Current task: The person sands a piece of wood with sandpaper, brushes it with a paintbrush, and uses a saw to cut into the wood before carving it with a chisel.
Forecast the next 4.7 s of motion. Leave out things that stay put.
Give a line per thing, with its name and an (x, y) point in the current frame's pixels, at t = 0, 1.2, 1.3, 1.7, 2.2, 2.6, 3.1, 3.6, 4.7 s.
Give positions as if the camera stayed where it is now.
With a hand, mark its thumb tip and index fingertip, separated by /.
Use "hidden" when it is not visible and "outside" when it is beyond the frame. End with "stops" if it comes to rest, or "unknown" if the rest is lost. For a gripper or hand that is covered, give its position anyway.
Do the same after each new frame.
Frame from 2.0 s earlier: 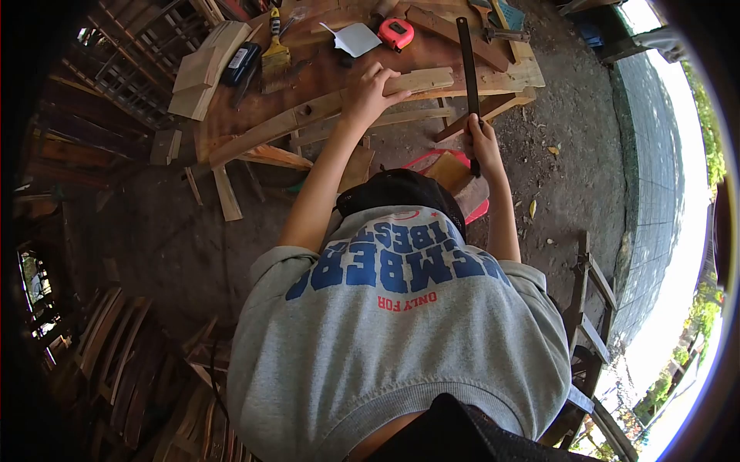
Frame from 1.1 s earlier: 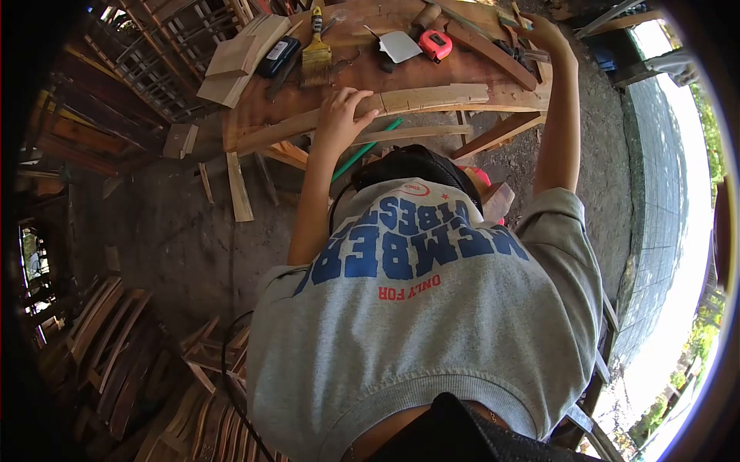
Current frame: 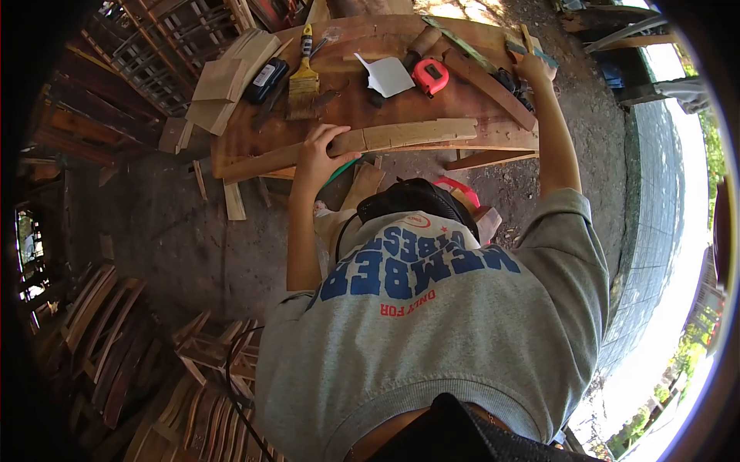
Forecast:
brown-handled paintbrush: (517, 54) (417, 147) (387, 155) (424, 136) (373, 149) (438, 138) (396, 144) (410, 140) (497, 125)
left hand: (359, 155)/(348, 128) (345, 157)/(329, 133) stops
right hand: (513, 65)/(524, 64) (423, 121)/(419, 121) (397, 126)/(397, 125) (423, 119)/(423, 126) (375, 133)/(382, 138) (437, 120)/(442, 130) (392, 130)/(400, 135) (403, 126)/(411, 130) (498, 110)/(494, 118)

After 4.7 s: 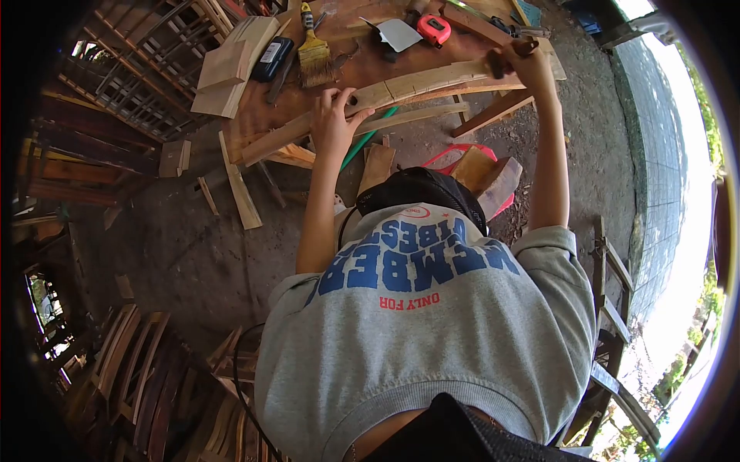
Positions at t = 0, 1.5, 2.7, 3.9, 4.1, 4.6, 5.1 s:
brown-handled paintbrush: (510, 55) (480, 62) (490, 58) (498, 61) (405, 79) (467, 69) (499, 67)
right hand: (505, 45)/(503, 54) (470, 50)/(474, 63) (479, 49)/(482, 60) (488, 52)/(490, 60) (403, 73)/(405, 73) (462, 65)/(466, 64) (488, 53)/(492, 65)

